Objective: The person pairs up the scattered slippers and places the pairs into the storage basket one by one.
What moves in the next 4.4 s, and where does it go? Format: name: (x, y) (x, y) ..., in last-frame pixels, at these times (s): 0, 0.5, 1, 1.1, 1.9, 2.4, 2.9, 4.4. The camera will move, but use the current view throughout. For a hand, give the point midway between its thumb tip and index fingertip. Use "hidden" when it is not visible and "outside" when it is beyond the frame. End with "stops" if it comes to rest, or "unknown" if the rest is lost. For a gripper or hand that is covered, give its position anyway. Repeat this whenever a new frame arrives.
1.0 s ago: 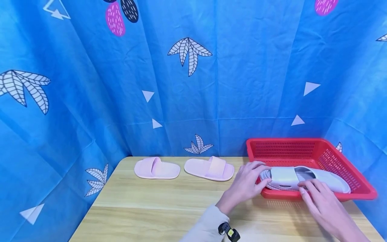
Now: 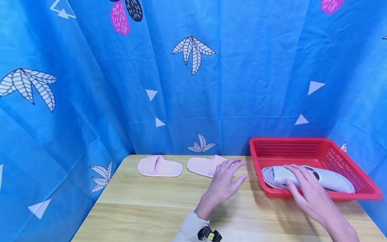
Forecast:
left hand: (245, 170) (229, 168) (213, 163) (212, 164) (192, 164) (184, 165) (174, 162) (155, 163)
right hand: (283, 175) (272, 170) (258, 167) (256, 166) (246, 164) (239, 164) (233, 163) (222, 163)

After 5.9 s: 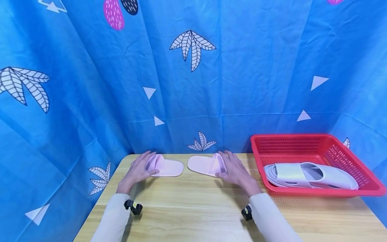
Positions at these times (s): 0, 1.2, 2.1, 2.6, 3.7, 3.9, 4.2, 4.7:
pink slipper: (212, 165) (212, 165) (213, 167) (214, 164) (218, 160) (220, 159) (222, 159) (230, 158)
right hand: (215, 163) (212, 164) (211, 166) (213, 163) (219, 158) (221, 158) (224, 158) (231, 158)

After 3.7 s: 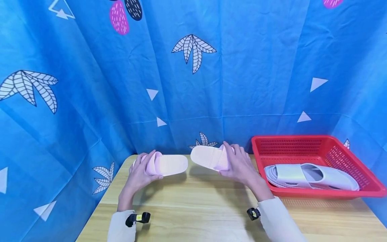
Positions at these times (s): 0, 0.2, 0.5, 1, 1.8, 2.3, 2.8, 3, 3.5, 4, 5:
pink slipper: (161, 165) (161, 164) (163, 163) (166, 161) (173, 155) (177, 151) (179, 151) (182, 150) (181, 150) (183, 151) (187, 151)
pink slipper: (218, 159) (219, 158) (222, 158) (229, 157) (243, 154) (249, 152) (257, 150) (260, 149) (263, 151) (262, 152) (258, 154)
left hand: (156, 165) (157, 164) (157, 163) (160, 161) (167, 155) (171, 152) (172, 151) (176, 151) (176, 151) (177, 152) (181, 152)
right hand: (219, 158) (221, 157) (224, 158) (231, 158) (247, 156) (254, 154) (263, 154) (266, 153) (268, 155) (266, 156) (264, 157)

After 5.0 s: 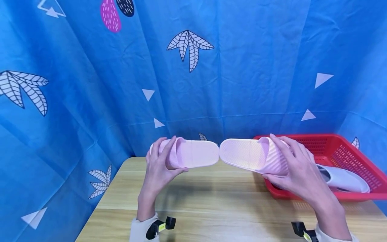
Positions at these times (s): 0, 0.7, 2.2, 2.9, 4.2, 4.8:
pink slipper: (184, 153) (185, 155) (193, 157) (197, 158) (201, 160) (202, 161)
pink slipper: (260, 155) (256, 157) (249, 159) (245, 160) (238, 163) (236, 164)
left hand: (178, 154) (181, 155) (190, 157) (194, 158) (202, 161) (204, 163)
right hand: (266, 158) (263, 161) (255, 163) (250, 164) (241, 168) (241, 169)

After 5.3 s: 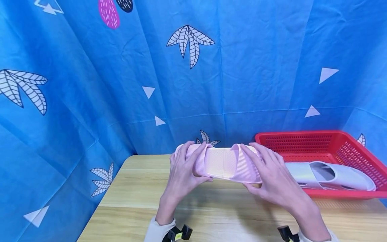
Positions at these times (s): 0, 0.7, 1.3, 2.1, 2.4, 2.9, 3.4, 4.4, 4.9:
pink slipper: (205, 161) (208, 163) (212, 165) (211, 166) stops
pink slipper: (235, 163) (232, 164) (230, 165) (230, 166) stops
left hand: (208, 162) (212, 166) (216, 168) (212, 169) stops
right hand: (241, 167) (238, 169) (235, 169) (235, 171) (234, 172) (232, 172) (232, 172) (231, 171) (238, 173)

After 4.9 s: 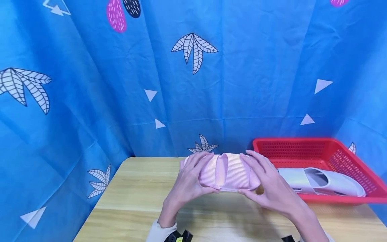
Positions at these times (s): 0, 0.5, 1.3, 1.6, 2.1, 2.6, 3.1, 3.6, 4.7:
pink slipper: (211, 171) (210, 171) (209, 170) (209, 170) (209, 170) (211, 169) (215, 169) (231, 163) (266, 153)
pink slipper: (229, 171) (229, 171) (227, 170) (227, 170) (227, 170) (228, 169) (232, 168) (248, 160) (283, 150)
left hand: (214, 174) (213, 173) (212, 172) (212, 173) (212, 173) (212, 172) (217, 171) (232, 163) (265, 152)
right hand: (238, 176) (258, 178) (288, 188) (296, 192) (310, 198) (319, 200) stops

